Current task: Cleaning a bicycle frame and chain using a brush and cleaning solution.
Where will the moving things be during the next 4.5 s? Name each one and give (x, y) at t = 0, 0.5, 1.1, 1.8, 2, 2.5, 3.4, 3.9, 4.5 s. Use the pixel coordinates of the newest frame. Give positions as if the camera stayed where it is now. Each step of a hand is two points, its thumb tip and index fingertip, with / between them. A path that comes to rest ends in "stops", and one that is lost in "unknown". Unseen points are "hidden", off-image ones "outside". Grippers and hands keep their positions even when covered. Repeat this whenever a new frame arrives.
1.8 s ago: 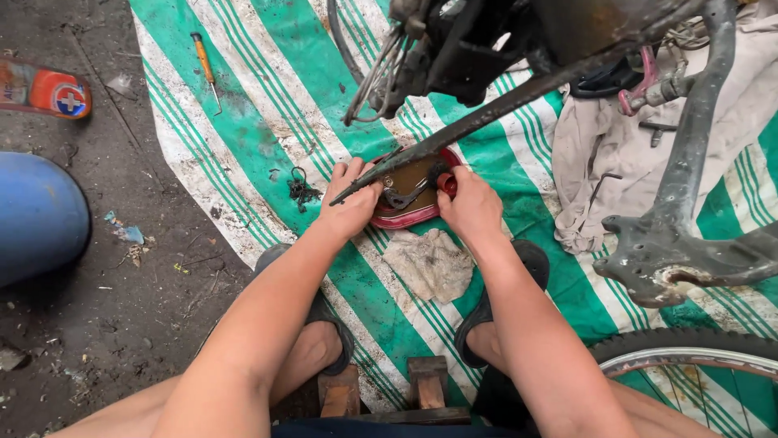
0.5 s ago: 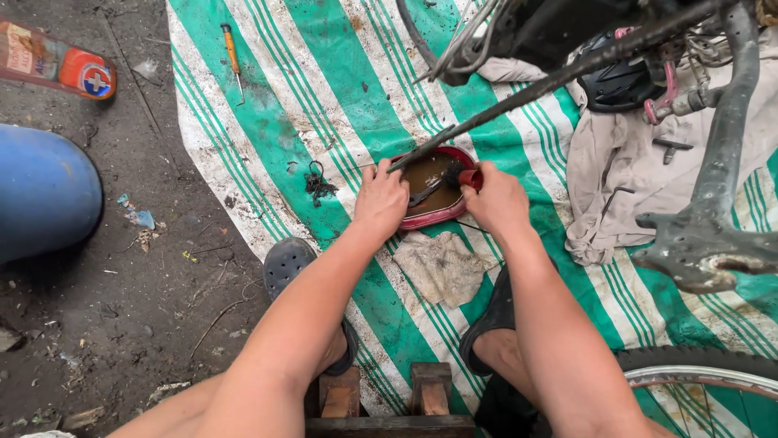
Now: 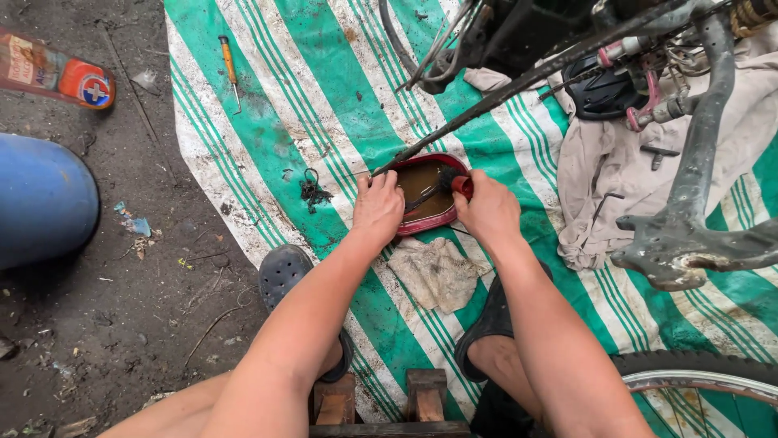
red oval plastic bowl: (425, 193) (425, 193) (425, 193) (425, 193) (425, 193) (422, 187) (429, 218) (461, 183) (473, 127)
red-handled brush with black bristles: (456, 183) (429, 198) (444, 185) (442, 192) (452, 186) (459, 174) (494, 212) (504, 226) (480, 155)
left hand: (397, 196)/(394, 199) (398, 197)/(396, 203) (409, 205)/(404, 210) (420, 206)/(413, 210) (409, 209)/(410, 205) (399, 183)/(376, 166) (391, 222)/(375, 172) (411, 195)/(374, 158) (418, 94)/(418, 53)
right hand: (460, 197)/(468, 182) (432, 211)/(441, 200) (442, 197)/(450, 184) (443, 204)/(453, 194) (451, 196)/(462, 188) (450, 184)/(461, 175) (482, 224)/(491, 210) (521, 262)/(529, 218) (494, 185)/(488, 172)

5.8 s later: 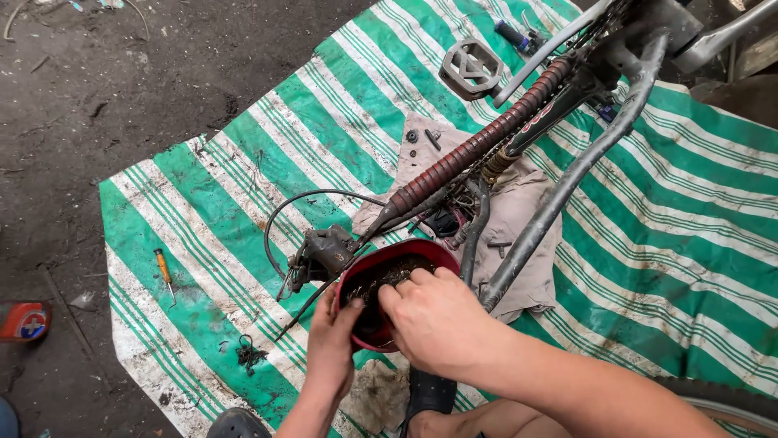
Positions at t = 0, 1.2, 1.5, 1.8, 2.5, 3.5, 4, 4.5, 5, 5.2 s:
red oval plastic bowl: (391, 282) (375, 280) (378, 282) (378, 288) (387, 268) (373, 171) (410, 156) (450, 168) stops
red-handled brush with black bristles: (379, 311) (382, 303) (414, 264) (401, 270) (426, 263) (588, 99) (579, 98) (535, 137) (532, 140) (565, 109)
left hand: (357, 302)/(346, 280) (335, 301)/(328, 280) (345, 299)/(329, 277) (337, 301)/(340, 287) (348, 285)/(349, 272) (334, 164)/(334, 161) (370, 107)/(387, 124) (425, 106)/(431, 129) (430, 112)/(435, 127) (433, 108)/(439, 123)
right hand: (393, 326)/(398, 307) (408, 326)/(400, 305) (429, 282)/(425, 256) (427, 280)/(421, 276) (446, 277)/(422, 247) (596, 109)/(605, 88) (593, 108)/(602, 88) (537, 150)/(543, 138) (534, 158)/(542, 138) (568, 125)/(578, 104)

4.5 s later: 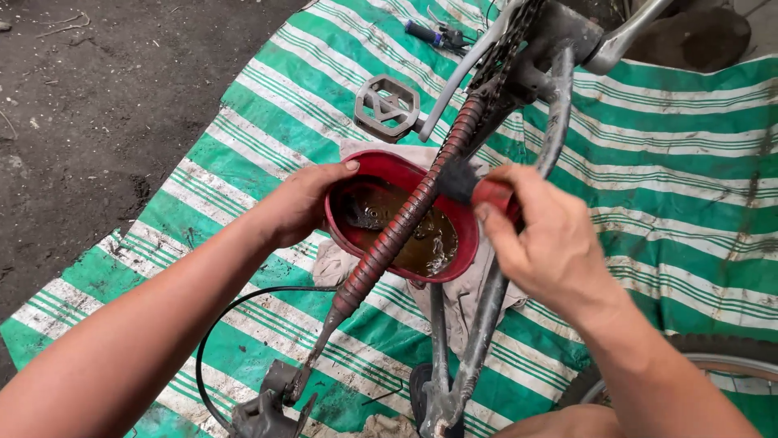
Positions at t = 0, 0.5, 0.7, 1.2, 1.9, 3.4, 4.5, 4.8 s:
red oval plastic bowl: (401, 217) (407, 218) (406, 216) (411, 198) (414, 182) (424, 158) (423, 187) (414, 191)
red-handled brush with black bristles: (480, 191) (478, 193) (503, 152) (507, 125) (494, 144) (514, 149) (475, 190) (451, 218)
left hand: (357, 164)/(370, 184) (364, 167)/(374, 178) (366, 163)/(377, 174) (381, 141)/(377, 154) (388, 117)/(388, 132) (398, 88)/(406, 103) (404, 121)/(402, 132) (403, 128)/(397, 138)
right hand: (486, 206)/(489, 189) (485, 212)/(488, 189) (510, 169)/(515, 144) (511, 133)/(519, 111) (498, 160)/(505, 133) (522, 164)/(523, 145) (484, 209)/(492, 190) (468, 230)/(474, 226)

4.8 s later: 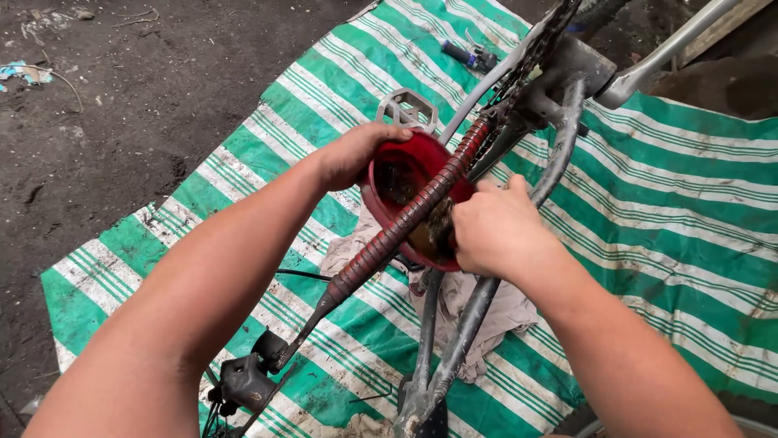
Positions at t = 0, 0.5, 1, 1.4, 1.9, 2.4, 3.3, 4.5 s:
red oval plastic bowl: (419, 198) (440, 180) (430, 190) (428, 205) (405, 238) (404, 233) (408, 239) (422, 212)
red-handled brush with black bristles: (450, 227) (509, 118) (472, 177) (484, 193) (436, 256) (436, 217) (435, 274) (467, 224)
left hand: (415, 138)/(411, 147) (417, 111)/(422, 130) (408, 124)/(413, 140) (405, 140)/(412, 158) (398, 176)/(395, 181) (380, 167)/(389, 177) (394, 177)/(392, 180) (397, 146)/(406, 162)
right hand: (465, 241)/(471, 238) (518, 129)/(518, 111) (474, 194)/(483, 193) (492, 209)/(494, 197) (442, 271)/(453, 253) (439, 240)/(456, 239) (445, 296)/(453, 277) (468, 240)/(481, 229)

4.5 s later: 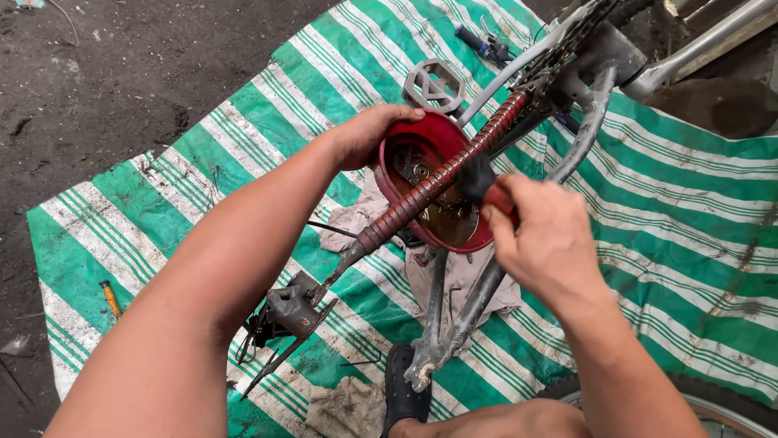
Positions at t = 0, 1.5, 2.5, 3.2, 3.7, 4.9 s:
red oval plastic bowl: (438, 181) (441, 166) (445, 161) (451, 167) (450, 166) (458, 151)
red-handled brush with black bristles: (489, 191) (524, 159) (477, 202) (521, 150) (495, 101) (540, 89)
left hand: (422, 112)/(427, 131) (426, 97)/(429, 114) (429, 93)/(436, 108) (435, 99)/(440, 113) (434, 98)/(441, 117) (444, 81)/(449, 98)
right hand: (489, 207)/(501, 198) (527, 178)/(532, 163) (476, 210)/(497, 209) (523, 163)/(543, 166) (487, 105)/(510, 84) (539, 82)/(555, 69)

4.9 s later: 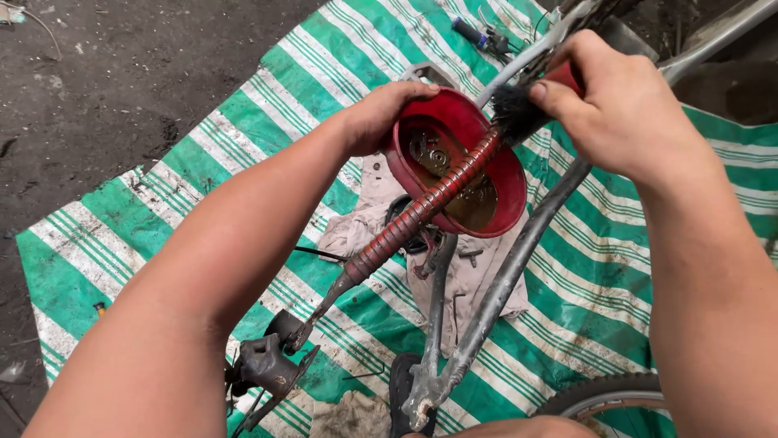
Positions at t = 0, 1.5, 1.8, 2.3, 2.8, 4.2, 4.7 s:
red oval plastic bowl: (455, 162) (468, 148) (460, 164) (468, 149) (475, 145) (469, 158) (449, 163)
red-handled brush with black bristles: (541, 97) (540, 150) (505, 179) (574, 126) (567, 96) (535, 146) (523, 154)
left hand: (437, 88)/(443, 105) (452, 73)/(449, 81) (442, 93)/(452, 112) (445, 75)/(454, 88) (450, 69)/(449, 82) (443, 88)/(451, 103) (422, 91)/(429, 108)
right hand: (540, 90)/(557, 74) (544, 150)/(561, 147) (510, 190)/(518, 178) (576, 133)/(594, 123) (565, 105)/(575, 91) (536, 158)/(551, 151) (520, 171)/(527, 164)

